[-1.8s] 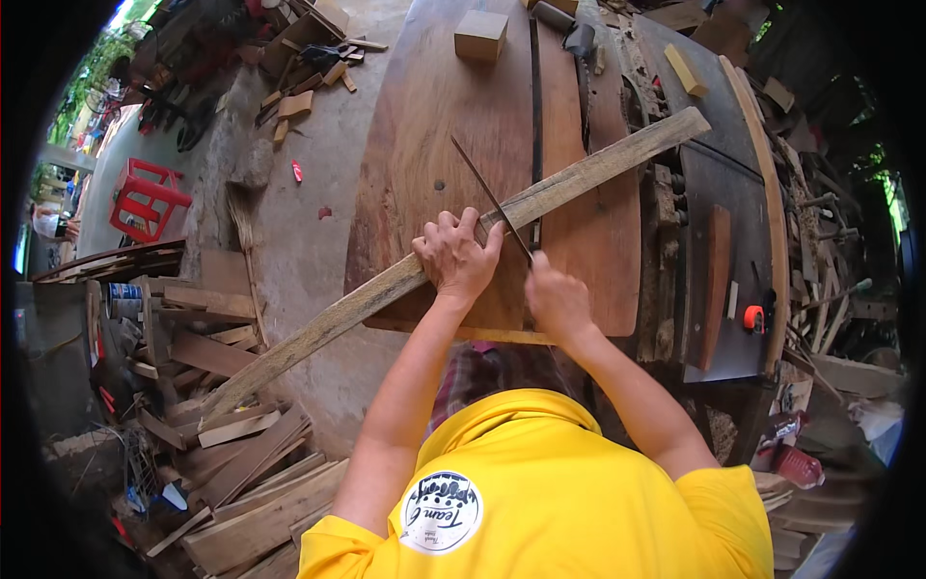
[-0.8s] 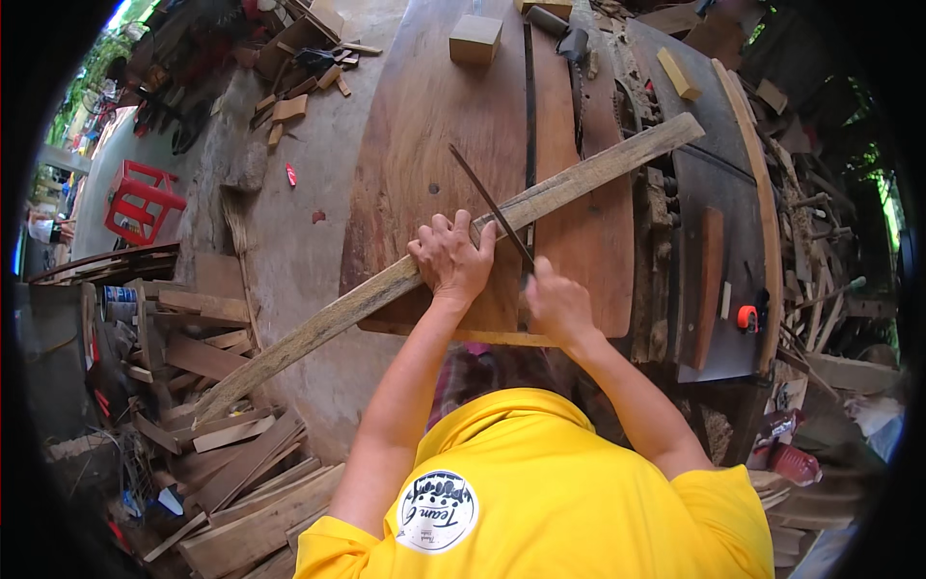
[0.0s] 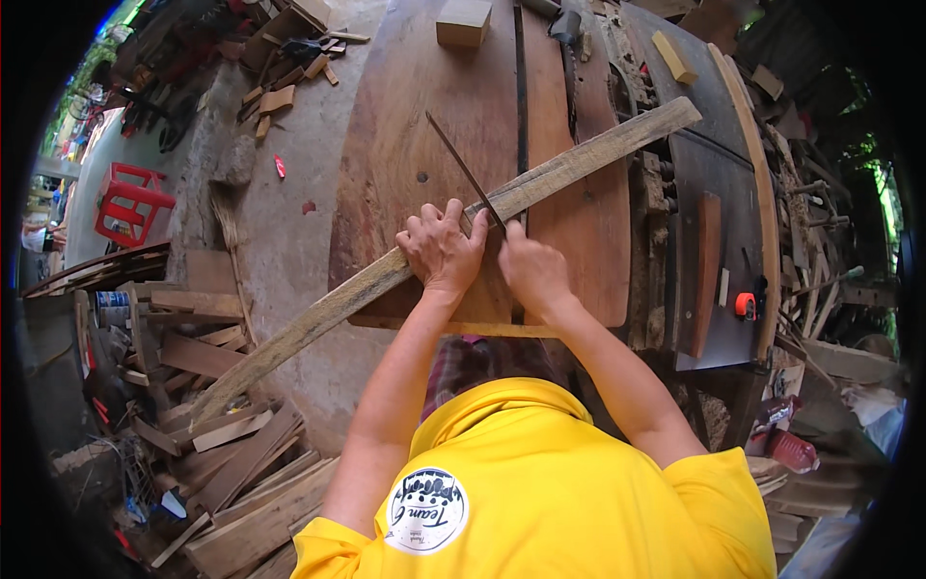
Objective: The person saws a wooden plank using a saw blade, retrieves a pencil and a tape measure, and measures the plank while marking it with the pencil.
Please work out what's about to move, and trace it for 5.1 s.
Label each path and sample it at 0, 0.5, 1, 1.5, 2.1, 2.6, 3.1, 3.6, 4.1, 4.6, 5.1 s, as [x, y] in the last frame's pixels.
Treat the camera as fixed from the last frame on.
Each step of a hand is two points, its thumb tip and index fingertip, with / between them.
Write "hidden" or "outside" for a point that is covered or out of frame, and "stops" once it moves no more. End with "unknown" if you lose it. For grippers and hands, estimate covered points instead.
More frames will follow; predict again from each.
thin dark saw blade: [469, 175] [490, 208] [476, 177] [470, 166] [484, 193] [473, 161] [534, 190] [563, 203] [589, 199] [509, 182] [499, 194]
long pale wooden plank: [437, 243] [435, 247] [437, 240] [438, 242] [427, 248] [421, 248] [416, 249] [414, 248] [422, 255] [422, 233] [438, 236]
left hand: [480, 214]/[455, 216] [481, 215]/[457, 216] [485, 214]/[459, 214] [483, 211]/[461, 215] [477, 206]/[459, 214] [482, 202]/[465, 210] [465, 202]/[457, 205] [445, 192]/[437, 191] [522, 245]/[517, 226] [466, 187]/[467, 183] [490, 200]/[474, 193]
right hand: [508, 245]/[514, 239] [527, 286]/[536, 281] [511, 254]/[521, 248] [508, 241]/[515, 234] [526, 270]/[536, 265] [512, 239]/[521, 236] [564, 278]/[571, 280] [579, 279]/[584, 279] [599, 275]/[595, 286] [541, 259]/[547, 259] [533, 263]/[543, 266]

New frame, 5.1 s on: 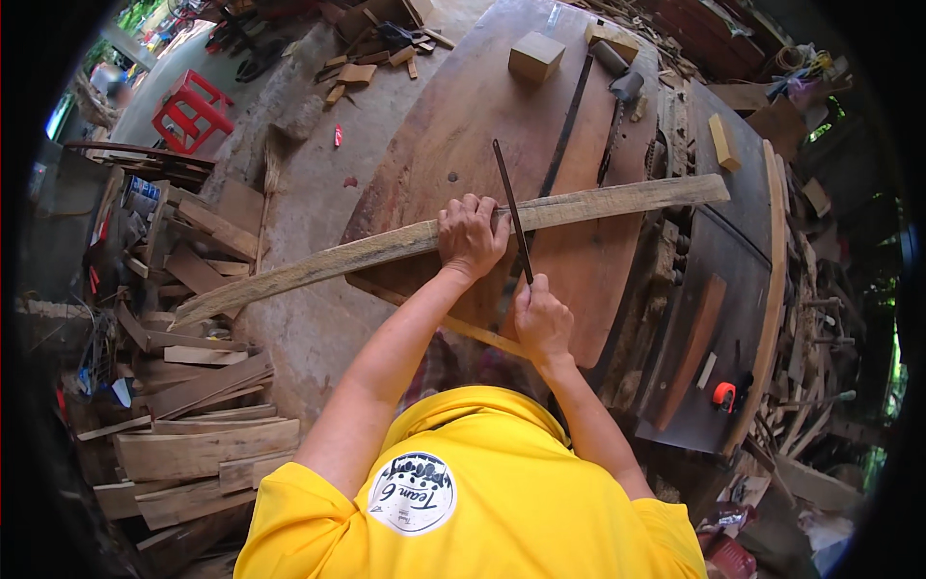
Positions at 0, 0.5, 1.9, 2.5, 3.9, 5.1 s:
thin dark saw blade: [514, 213] [509, 197] [511, 218] [502, 175] [513, 215] [508, 189]
right hand: [525, 284]/[533, 290] [520, 263]/[528, 267] [527, 287]/[537, 288] [524, 251]/[529, 251] [531, 294]/[538, 296] [523, 266]/[533, 266]

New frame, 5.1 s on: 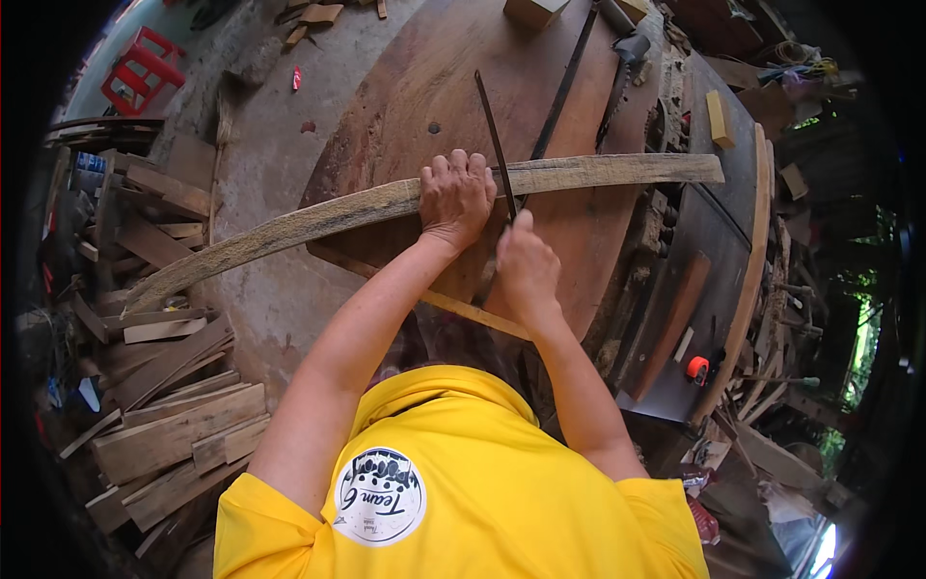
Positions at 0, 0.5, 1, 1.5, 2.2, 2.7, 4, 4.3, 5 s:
thin dark saw blade: [496, 145] [495, 132] [498, 181] [494, 162] [511, 184] [495, 141] [500, 131] [500, 142] [501, 178]
long pale wooden plank: [427, 193] [428, 192] [421, 196] [416, 189] [381, 203] [400, 199] [435, 189] [423, 192] [410, 194]
right hand: [509, 231]/[520, 232] [505, 215]/[514, 216] [512, 261]/[520, 261] [509, 252]/[518, 254] [520, 257]/[530, 252] [512, 232]/[524, 227] [517, 217]/[521, 215] [509, 232]/[521, 231] [514, 257]/[523, 257]

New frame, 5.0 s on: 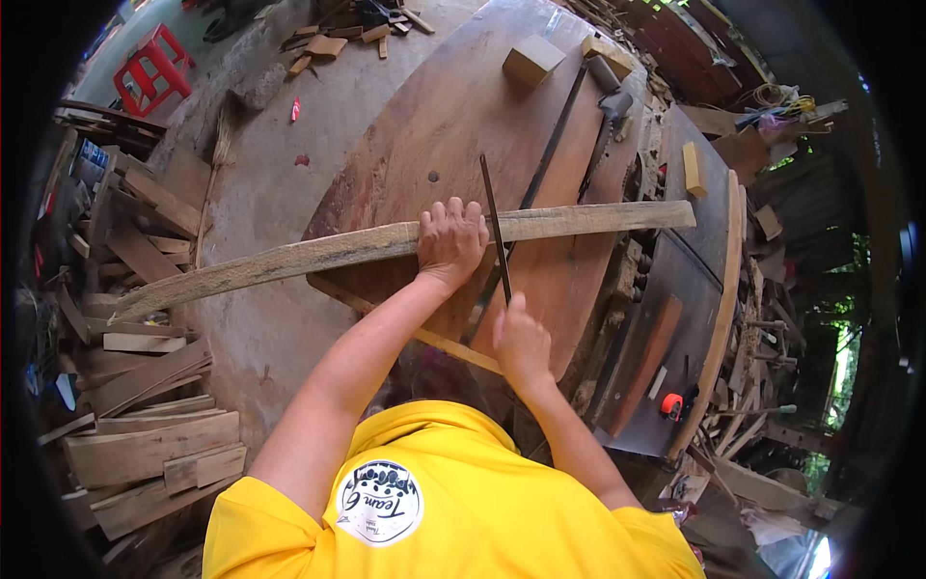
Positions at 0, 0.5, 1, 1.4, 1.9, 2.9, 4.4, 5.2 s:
thin dark saw blade: [496, 229] [501, 183] [499, 191] [570, 256] [501, 245] [492, 197] [484, 185] [488, 191]
long pale wooden plank: [412, 237] [426, 237] [422, 238] [419, 237] [425, 237] [431, 238] [419, 230] [390, 240]
right hand: [504, 303]/[512, 303] [504, 271]/[514, 273] [503, 279]/[514, 278] [553, 341]/[561, 343] [502, 326]/[512, 327] [495, 285]/[501, 282] [489, 275]/[495, 274] [498, 274]/[506, 272]

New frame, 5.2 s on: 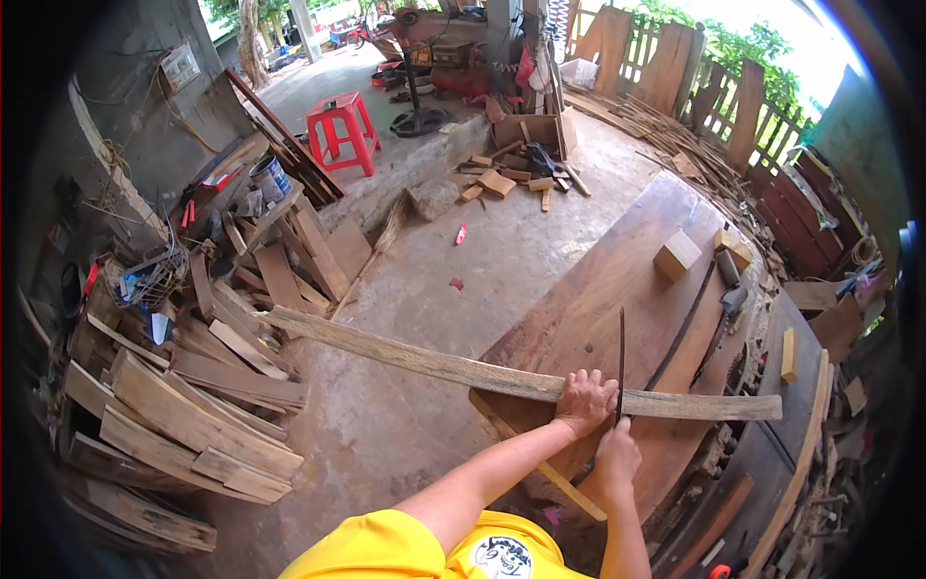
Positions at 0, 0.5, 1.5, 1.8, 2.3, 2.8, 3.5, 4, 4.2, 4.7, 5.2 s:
thin dark saw blade: [622, 366] [617, 395] [627, 360] [631, 358] [623, 371] [615, 397] [617, 382] [619, 393] [628, 369] [614, 403] [625, 377]
long pale wooden plank: [535, 386] [541, 384] [566, 391] [567, 390] [564, 388] [552, 384] [547, 382] [548, 382] [559, 386] [541, 382] [550, 381]
right hand: [611, 435]/[618, 435] [603, 458]/[611, 458] [609, 435]/[618, 430] [611, 432]/[618, 434] [611, 443]/[616, 442] [604, 456]/[610, 457] [605, 450]/[613, 451] [604, 456]/[613, 458] [613, 439]/[621, 441] [605, 463]/[611, 463] [613, 443]/[619, 442]

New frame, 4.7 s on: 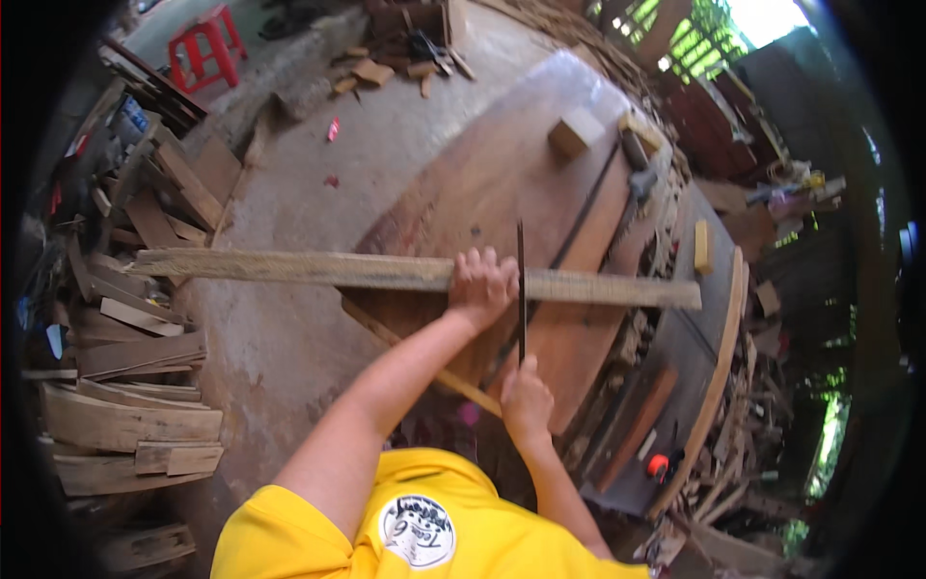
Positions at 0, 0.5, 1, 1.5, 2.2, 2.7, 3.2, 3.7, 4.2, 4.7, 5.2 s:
thin dark saw blade: [522, 292] [533, 262] [539, 236] [543, 239] [586, 266] [584, 271] [590, 266] [592, 266] [590, 268] [582, 264] [587, 270]
long pale wooden plank: [434, 274] [445, 272] [458, 275] [460, 271] [491, 292] [491, 292] [491, 292] [491, 292] [493, 288] [526, 294] [526, 294]
small hollow wooden box: [576, 132] [576, 132] [576, 132] [576, 132] [576, 132] [573, 138] [526, 158] [487, 198] [488, 195] [481, 188] [534, 149]
left hand: [519, 275]/[511, 273] [526, 274]/[517, 272] [529, 275]/[520, 273] [522, 264]/[510, 261] [591, 182]/[581, 148] [590, 132]/[572, 120] [501, 130]/[525, 155] [462, 173]/[478, 202] [456, 286]/[449, 247] [466, 215]/[470, 147] [533, 178]/[523, 121]
right hand: [522, 361]/[528, 360] [527, 337]/[534, 335] [532, 315]/[538, 312] [533, 309]/[541, 313] [569, 335]/[575, 339] [565, 337]/[573, 342] [572, 333]/[578, 339] [572, 330]/[579, 335] [571, 328]/[577, 331] [564, 326]/[569, 334] [569, 336]/[574, 342]

